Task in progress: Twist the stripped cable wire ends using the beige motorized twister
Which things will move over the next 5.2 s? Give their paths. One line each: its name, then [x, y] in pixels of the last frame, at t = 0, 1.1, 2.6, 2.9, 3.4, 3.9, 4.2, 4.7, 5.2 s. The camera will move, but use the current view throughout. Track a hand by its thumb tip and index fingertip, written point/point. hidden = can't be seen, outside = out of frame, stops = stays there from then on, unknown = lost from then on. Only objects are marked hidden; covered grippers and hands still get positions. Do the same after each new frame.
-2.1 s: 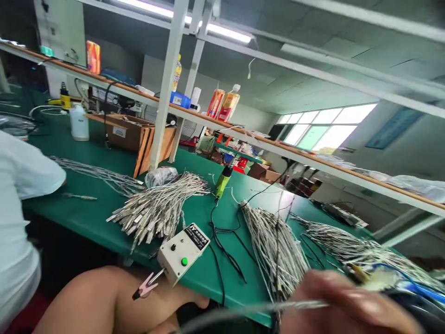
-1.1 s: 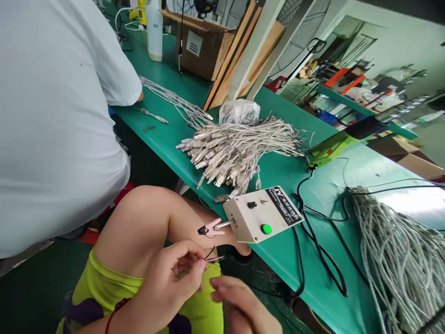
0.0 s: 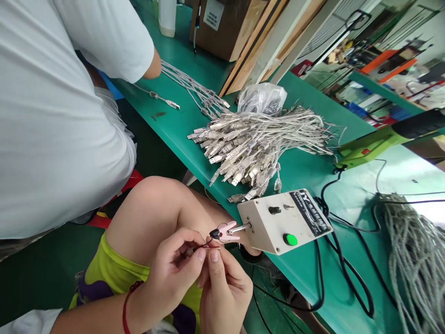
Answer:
grey USB cable with stripped wire ends: [200, 248] [190, 239] [187, 240] [193, 258] [193, 259] [194, 254] [195, 255] [196, 259] [192, 252]
left hand: [207, 244]/[207, 250] [203, 236]/[201, 237] [194, 235]/[193, 238] [201, 256]/[200, 260] [206, 262]/[206, 261] [208, 258]/[205, 256] [207, 259]/[207, 259] [213, 260]/[204, 264] [209, 254]/[203, 254]
right hand: [208, 245]/[203, 240] [242, 224]/[221, 222] [294, 266]/[286, 246] [208, 260]/[203, 253] [211, 249]/[205, 253] [209, 243]/[204, 248] [208, 243]/[202, 250] [206, 244]/[200, 254] [206, 254]/[207, 248]

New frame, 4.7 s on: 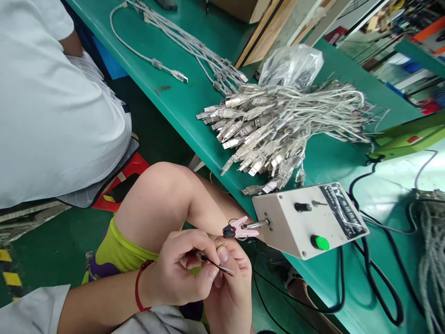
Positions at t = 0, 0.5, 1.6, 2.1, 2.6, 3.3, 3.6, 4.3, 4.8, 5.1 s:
grey USB cable with stripped wire ends: [205, 260] [201, 251] [201, 234] [202, 235] [197, 250] [206, 263] [202, 255] [199, 232] [201, 235] [200, 236]
left hand: [225, 264]/[214, 266] [220, 254]/[212, 254] [215, 235]/[211, 238] [214, 238]/[213, 240] [208, 253]/[206, 258] [226, 277]/[217, 277] [219, 258]/[210, 261] [214, 231]/[209, 235] [217, 236]/[213, 238] [215, 239]/[211, 240]
right hand: [217, 244]/[208, 253] [217, 254]/[218, 247] [261, 220]/[237, 214] [313, 285]/[254, 246] unknown

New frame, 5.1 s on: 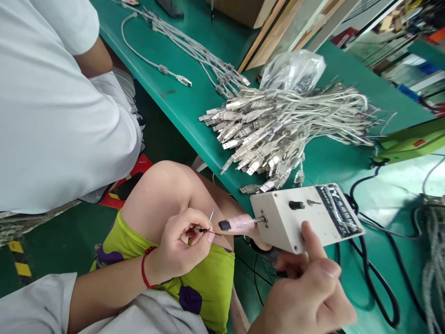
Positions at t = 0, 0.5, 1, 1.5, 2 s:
grey USB cable with stripped wire ends: [198, 229] [204, 261] [205, 249] [197, 227] [197, 225]
left hand: [213, 232]/[209, 233] [210, 260]/[210, 267] [216, 254]/[212, 259] [212, 228]/[208, 228] [211, 226]/[207, 226]
right hand: [332, 266]/[308, 232] [216, 260]/[212, 252] [238, 234]/[215, 237] [257, 219]/[235, 202] [259, 220]/[234, 214]

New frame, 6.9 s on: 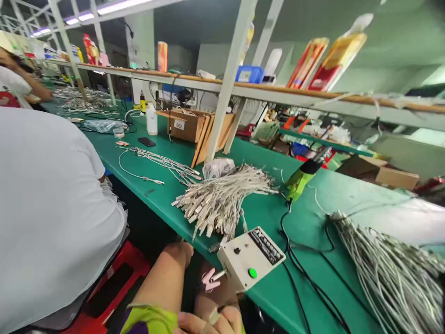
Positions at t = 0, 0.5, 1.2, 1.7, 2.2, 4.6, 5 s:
grey USB cable with stripped wire ends: hidden outside [196, 313] [190, 333] [186, 314] [176, 312] [184, 311]

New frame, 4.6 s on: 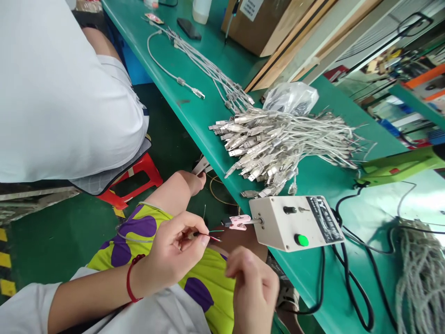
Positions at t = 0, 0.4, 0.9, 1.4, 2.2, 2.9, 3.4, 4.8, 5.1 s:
grey USB cable with stripped wire ends: [195, 236] [203, 237] [208, 241] [203, 239] [203, 236] [203, 222] [204, 222] [195, 236] [208, 257]
left hand: [205, 233]/[205, 236] [208, 237]/[210, 242] [214, 244]/[223, 251] [214, 241]/[217, 242] [210, 235]/[212, 236] [207, 222]/[212, 224] [211, 223]/[213, 223] [210, 240]/[210, 240] [216, 262]/[220, 266]

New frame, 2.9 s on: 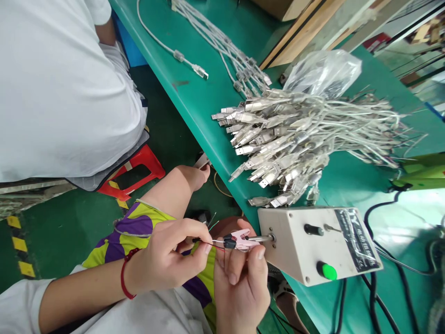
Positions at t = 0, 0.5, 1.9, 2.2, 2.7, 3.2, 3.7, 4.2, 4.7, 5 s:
grey USB cable with stripped wire ends: [197, 240] [200, 240] [187, 258] [202, 289] [214, 303] [203, 284] [206, 274] [205, 256] [203, 243] [205, 242]
left hand: [204, 239]/[208, 246] [209, 240]/[210, 244] [206, 263]/[205, 267] [212, 295]/[214, 311] [225, 322]/[225, 326] [220, 289]/[212, 292] [221, 278]/[216, 281] [215, 258]/[212, 264] [213, 241]/[211, 247] [213, 242]/[215, 247]

